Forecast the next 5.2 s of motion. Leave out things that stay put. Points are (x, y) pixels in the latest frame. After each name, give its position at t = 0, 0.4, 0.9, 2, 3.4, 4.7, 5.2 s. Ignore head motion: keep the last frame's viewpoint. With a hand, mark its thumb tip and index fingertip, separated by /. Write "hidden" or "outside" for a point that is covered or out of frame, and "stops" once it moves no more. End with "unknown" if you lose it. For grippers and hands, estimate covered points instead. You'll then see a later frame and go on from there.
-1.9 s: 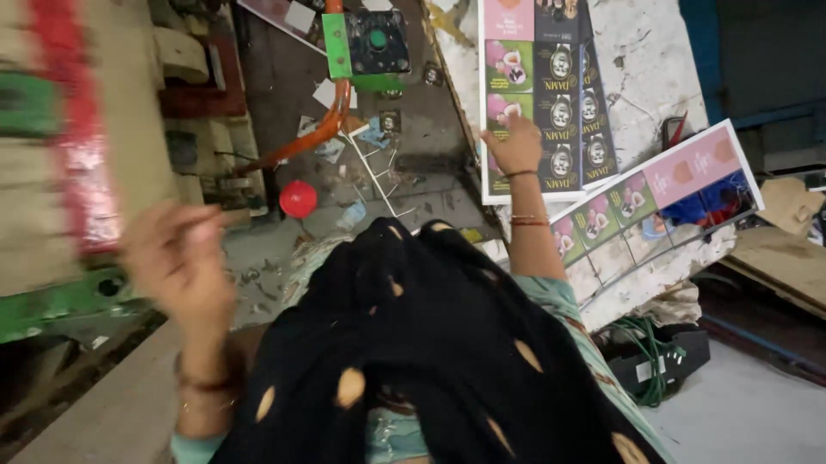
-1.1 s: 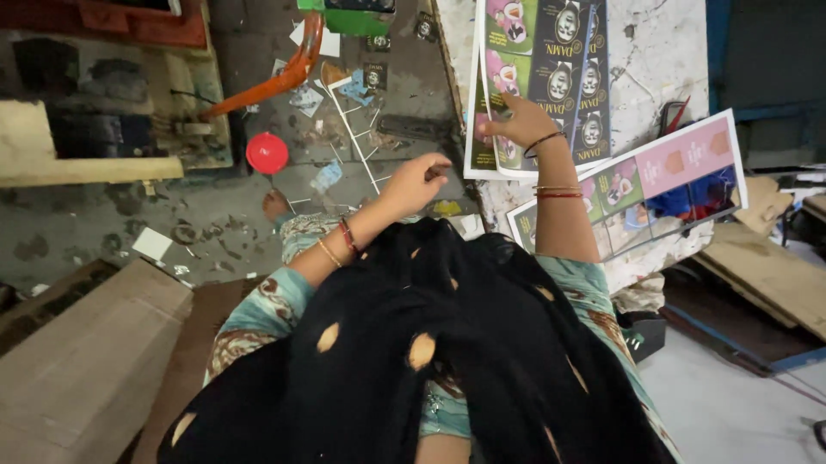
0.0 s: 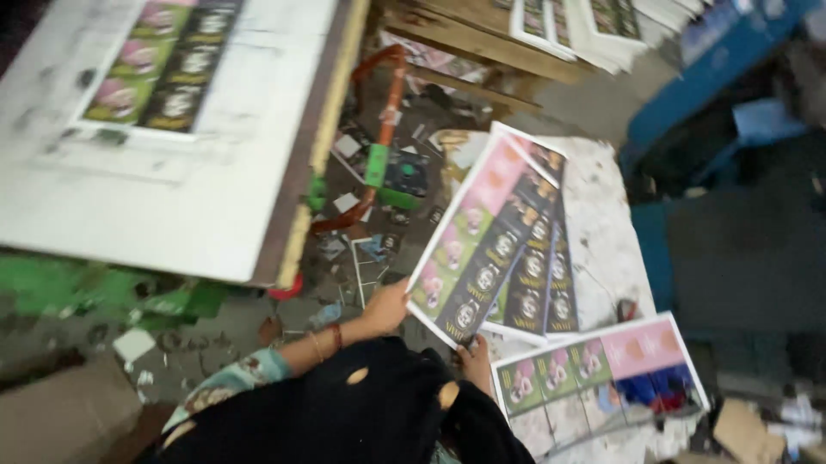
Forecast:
printed pink, green and black sheet: (480, 242) (448, 125) outside (155, 62) stops
printed pink, green and black sheet: (529, 264) (529, 264) (529, 264) (529, 264) (529, 264) (518, 238) (503, 233)
left hand: (410, 295)/(418, 284) (298, 244)/(304, 220) outside (43, 137)/(41, 133) (68, 221)/(59, 212) (433, 288)/(436, 276) (455, 297)/(455, 278)
right hand: (458, 346)/(472, 332) (391, 284)/(413, 256) (144, 197)/(135, 144) (223, 127)/(226, 118) (453, 256)/(477, 247) (472, 263)/(485, 246) (460, 267)/(466, 258)

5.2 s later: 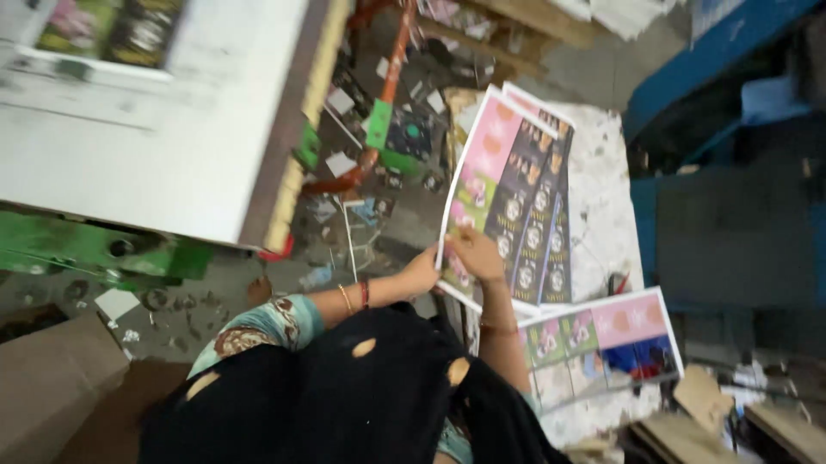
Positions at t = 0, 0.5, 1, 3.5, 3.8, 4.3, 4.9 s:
printed pink, green and black sheet: (497, 200) (464, 171) outside hidden hidden hidden hidden
printed pink, green and black sheet: (542, 213) (542, 213) (542, 213) (542, 213) (542, 213) (538, 215) (536, 184)
left hand: (448, 268)/(448, 248) (364, 225)/(381, 201) (154, 127)/(142, 115) (107, 133)/(72, 91) (412, 217)/(413, 193) (493, 286)/(495, 270) (494, 263)/(497, 262)
right hand: (455, 238)/(461, 228) (431, 262)/(434, 252) (308, 131)/(315, 124) (466, 226)/(505, 212) (492, 245)/(516, 228) (516, 246)/(521, 231) (536, 260)/(547, 244)

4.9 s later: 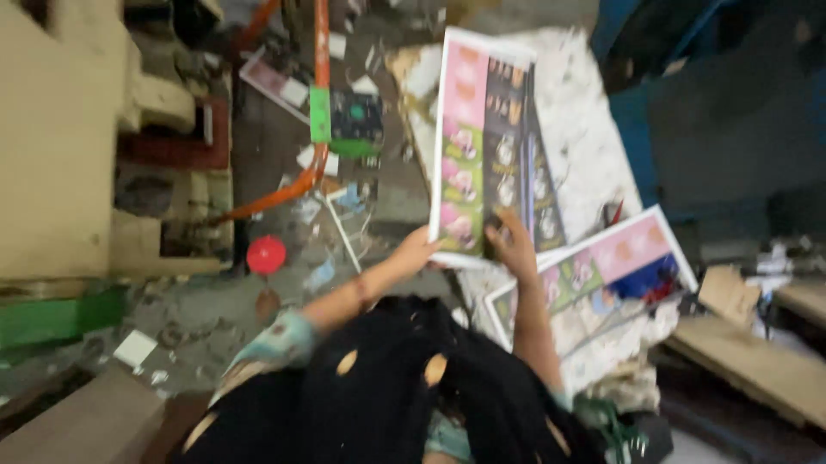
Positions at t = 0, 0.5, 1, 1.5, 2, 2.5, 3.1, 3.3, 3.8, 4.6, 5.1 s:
printed pink, green and black sheet: (481, 148) (436, 147) outside outside outside outside outside stops
printed pink, green and black sheet: hidden (487, 172) (487, 172) (487, 172) (487, 172) (487, 172) (487, 172) (487, 172) (487, 172) (515, 181) (457, 166)
left hand: (445, 242)/(450, 240) (340, 230)/(347, 210) (23, 213)/(12, 186) outside outside outside outside outside (274, 247)/(276, 218) (505, 269)/(495, 254) (398, 254)/(407, 251)
right hand: (488, 232)/(499, 211) (423, 257)/(422, 254) (227, 199)/(233, 158) outside (51, 121)/(53, 78) (265, 107)/(280, 94) (284, 126)/(315, 108) (325, 140)/(346, 127) (446, 234)/(478, 207) (488, 236)/(495, 215) (504, 265)/(496, 269)

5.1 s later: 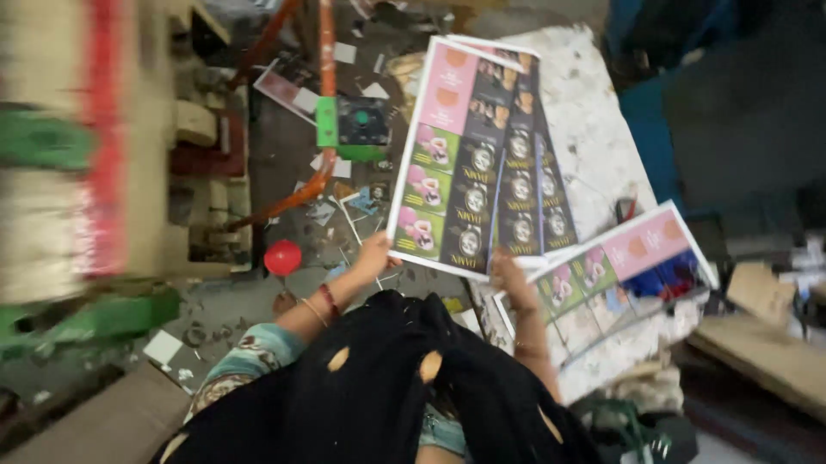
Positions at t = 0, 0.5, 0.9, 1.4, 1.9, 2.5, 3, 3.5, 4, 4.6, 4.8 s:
printed pink, green and black sheet: (458, 157) (452, 61) outside outside outside (92, 8) (65, 20) stops
printed pink, green and black sheet: (519, 165) (519, 165) (519, 165) (519, 165) (519, 165) (519, 165) (519, 165) (519, 165) (519, 165) (475, 183) (472, 184)
left hand: (390, 242)/(400, 239) (278, 204)/(284, 187) outside outside outside outside outside unknown
right hand: (501, 257)/(494, 262) (381, 227)/(384, 217) (128, 200)/(127, 154) (5, 139)/outside (99, 106)/(119, 69) (269, 95)/(281, 82) (295, 132)/(317, 98) (328, 167)/(349, 129) (421, 232)/(455, 207) (438, 211)/(452, 191) (434, 209)/(449, 190)

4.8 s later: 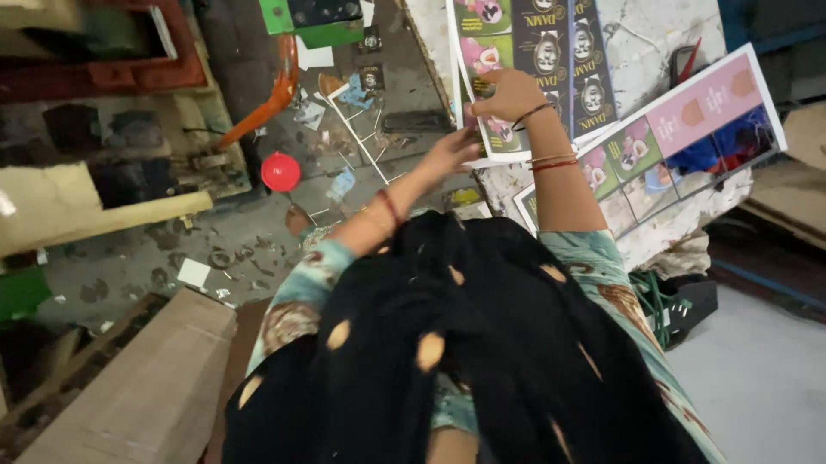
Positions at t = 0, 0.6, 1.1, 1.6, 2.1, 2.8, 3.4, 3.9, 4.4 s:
printed pink, green and black sheet: (511, 52) (522, 33) (524, 27) (466, 31) outside outside outside outside hidden
left hand: (477, 147)/(475, 127) (488, 128)/(496, 112) (485, 130)/(455, 96) (379, 142)/(381, 114) (22, 155)/(1, 115) outside outside unknown
right hand: (472, 111)/(486, 76) (473, 98)/(484, 66) (483, 95)/(488, 77) (477, 162)/(484, 152) (383, 159)/(386, 150) (319, 133)/(322, 124) (320, 73)/(340, 25) (330, 72)/(355, 18) (439, 125)/(460, 107)

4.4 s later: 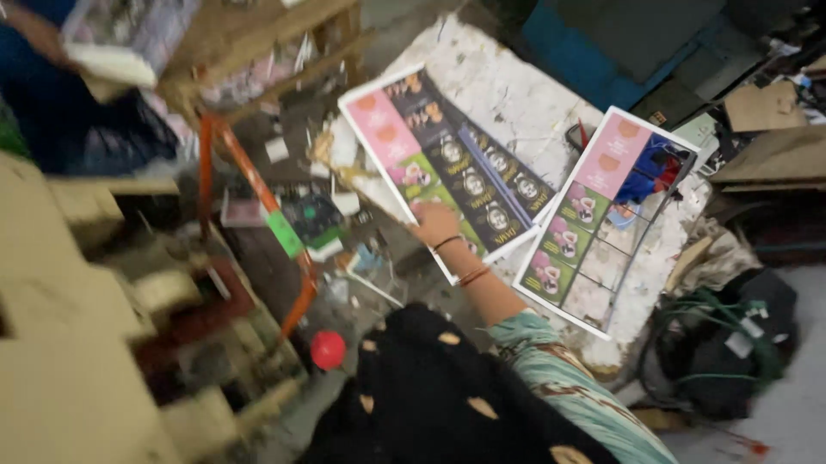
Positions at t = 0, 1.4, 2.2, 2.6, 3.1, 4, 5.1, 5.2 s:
printed pink, green and black sheet: (438, 170) (438, 170) (432, 165) (412, 143) (288, 141) outside outside outside
left hand: (85, 406)/(65, 403) (453, 240)/(442, 226) (450, 225)/(445, 221) (437, 242)/(425, 222) (259, 342)/(249, 322) (4, 404)/outside outside outside
right hand: (405, 225)/(415, 207) (428, 219)/(427, 185) (425, 214)/(422, 186) (480, 214)/(486, 198) (367, 256)/(364, 243) (138, 292)/(127, 262) (240, 211)/(243, 192) (259, 227)/(260, 198)

